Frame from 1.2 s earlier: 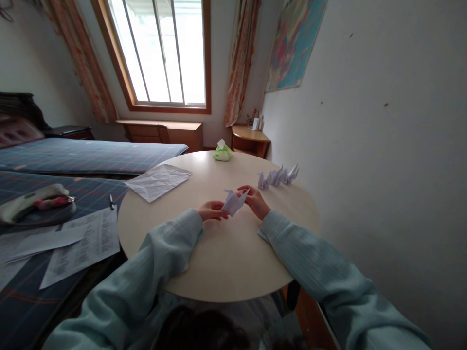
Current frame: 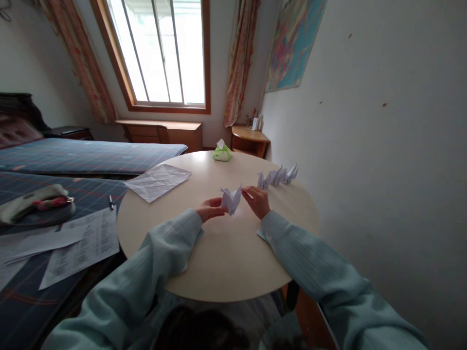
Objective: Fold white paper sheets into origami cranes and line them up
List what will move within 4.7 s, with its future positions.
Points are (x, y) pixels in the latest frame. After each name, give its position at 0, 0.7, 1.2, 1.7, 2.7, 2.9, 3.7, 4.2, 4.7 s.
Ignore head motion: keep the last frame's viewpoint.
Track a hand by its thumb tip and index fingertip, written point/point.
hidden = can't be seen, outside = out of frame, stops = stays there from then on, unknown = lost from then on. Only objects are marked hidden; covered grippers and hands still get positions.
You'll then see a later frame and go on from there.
white origami crane: (231, 201) (228, 203) (230, 204) (230, 203) (230, 205) (230, 205) (227, 205) (228, 204) (223, 191)
left hand: (228, 211)/(229, 202) (225, 208)/(221, 203) (225, 211)/(223, 205) (225, 211)/(225, 204) (225, 213)/(225, 207) (225, 212)/(225, 207) (223, 205)/(221, 202) (224, 205)/(222, 202) (220, 199)/(219, 195)
right hand: (242, 192)/(238, 191) (236, 199)/(237, 203) (233, 202)/(232, 199) (237, 198)/(230, 194) (236, 201)/(228, 201) (236, 201)/(229, 201) (233, 206)/(237, 212) (236, 205)/(244, 212) (237, 196)/(237, 207)

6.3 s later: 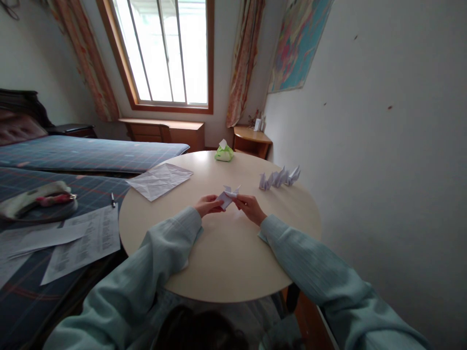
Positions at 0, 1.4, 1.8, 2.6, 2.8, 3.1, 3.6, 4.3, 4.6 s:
left hand: (226, 201)/(223, 201) (224, 196)/(222, 199) (224, 198)/(221, 198) (223, 198)/(222, 198) (225, 200)/(228, 197) (225, 200)/(226, 198) (224, 199)/(225, 198) (224, 200)/(226, 198) (223, 198)/(217, 193)
right hand: (233, 200)/(232, 208) (233, 208)/(226, 204) (232, 208)/(228, 205) (233, 206)/(227, 203) (233, 207)/(227, 203) (233, 207)/(227, 204) (232, 207)/(227, 204) (234, 206)/(226, 201) (236, 201)/(233, 196)

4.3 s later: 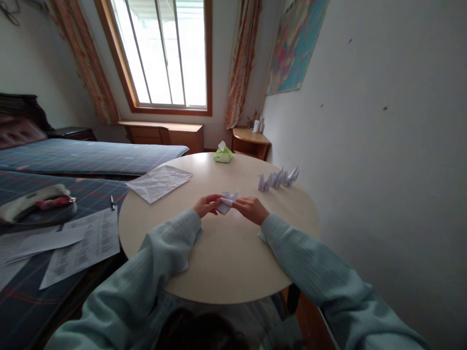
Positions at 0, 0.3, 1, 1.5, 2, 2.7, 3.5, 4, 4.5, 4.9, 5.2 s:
white origami crane: (226, 203) (222, 195) (229, 202) (226, 206) (228, 208) (228, 210) (229, 210) (223, 200) (225, 201) (225, 201) (235, 193)
left hand: (224, 201)/(225, 199) (222, 199)/(216, 194) (224, 202)/(220, 197) (225, 206)/(223, 206) (227, 211)/(224, 209) (227, 210)/(223, 208) (225, 207)/(227, 206) (221, 204)/(218, 202) (221, 206)/(218, 207) (219, 205)/(217, 206) (218, 201)/(218, 199)
right hand: (234, 207)/(226, 202) (235, 202)/(232, 198) (234, 199)/(236, 200) (241, 194)/(235, 188) (235, 201)/(232, 200) (235, 208)/(237, 214) (238, 207)/(245, 207) (237, 195)/(237, 196) (231, 203)/(234, 207) (232, 204)/(232, 205) (243, 195)/(243, 199)

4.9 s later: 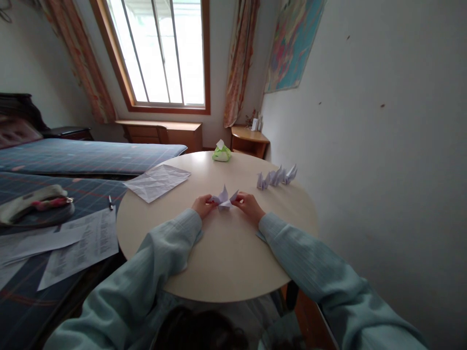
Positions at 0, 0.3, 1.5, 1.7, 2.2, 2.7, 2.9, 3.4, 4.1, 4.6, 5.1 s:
white origami crane: (224, 199) (235, 191) (285, 188) stops
white paper sheet: (158, 182) (158, 182) (158, 182) (155, 180) (161, 162) (225, 206) (223, 210) (219, 201) (219, 209) (221, 202) (218, 205)
left hand: (218, 204)/(217, 205) (218, 200)/(217, 198) (168, 189)/(167, 189) (165, 188)/(166, 188) (167, 178)/(169, 175) (219, 210)/(221, 212) (208, 201)/(204, 189) (206, 200)/(199, 189) (195, 202)/(201, 204) (200, 194)/(197, 186) (200, 197)/(201, 191)
right hand: (232, 202)/(232, 204) (243, 194)/(242, 197) (299, 187)/(305, 183) (284, 191)/(285, 186) (246, 199)/(243, 196) (238, 194)/(238, 190) (238, 198)/(237, 191) (237, 197)/(236, 191) (245, 200)/(237, 200) (240, 194)/(239, 193) (247, 187)/(240, 193)

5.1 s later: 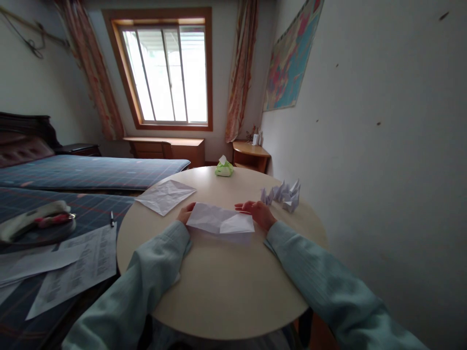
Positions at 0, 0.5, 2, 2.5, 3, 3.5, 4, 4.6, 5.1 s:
white paper sheet: (221, 221) (229, 256) (219, 226) (219, 224) (221, 227) (222, 227) (220, 223) (216, 225) (215, 225)
left hand: (203, 213)/(203, 206) (216, 221)/(219, 215) (215, 227)/(219, 218) (214, 223)/(212, 218) (219, 232)/(222, 222) (221, 237)/(224, 220) (219, 230)/(219, 218) (210, 223)/(215, 220) (211, 224)/(219, 217)
right hand: (251, 201)/(244, 208) (222, 224)/(221, 227) (221, 233)/(219, 216) (229, 220)/(232, 205) (232, 216)/(237, 206) (234, 215)/(239, 213) (233, 220)/(226, 210) (231, 229)/(221, 230) (223, 228)/(221, 230)

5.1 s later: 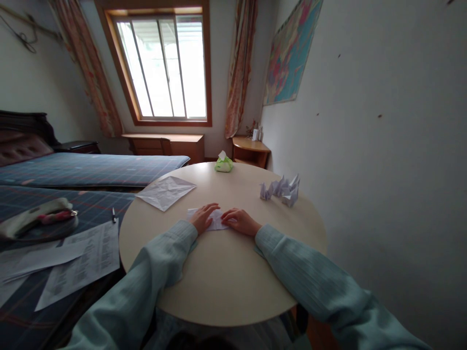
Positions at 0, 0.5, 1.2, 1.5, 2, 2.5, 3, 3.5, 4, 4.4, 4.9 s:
white paper sheet: (215, 220) (217, 217) (213, 228) (217, 231) (203, 194) (219, 213) (222, 230) (223, 222) (218, 222) (218, 223) (221, 212)
left hand: (211, 219)/(219, 212) (216, 216)/(218, 213) (212, 216)/(210, 210) (214, 219)/(209, 216) (193, 198)/(193, 197) (205, 218)/(214, 219) (214, 224)/(218, 228) (217, 222)/(222, 216) (216, 220)/(217, 215) (216, 219)/(223, 213) (219, 220)/(217, 208)
right hand: (223, 222)/(221, 224) (230, 218)/(220, 216) (228, 217)/(228, 207) (229, 216)/(231, 206) (229, 214)/(232, 205) (236, 211)/(233, 203) (233, 212)/(233, 202) (233, 210)/(230, 208) (230, 225)/(223, 228) (224, 224)/(225, 227) (223, 219)/(227, 207)

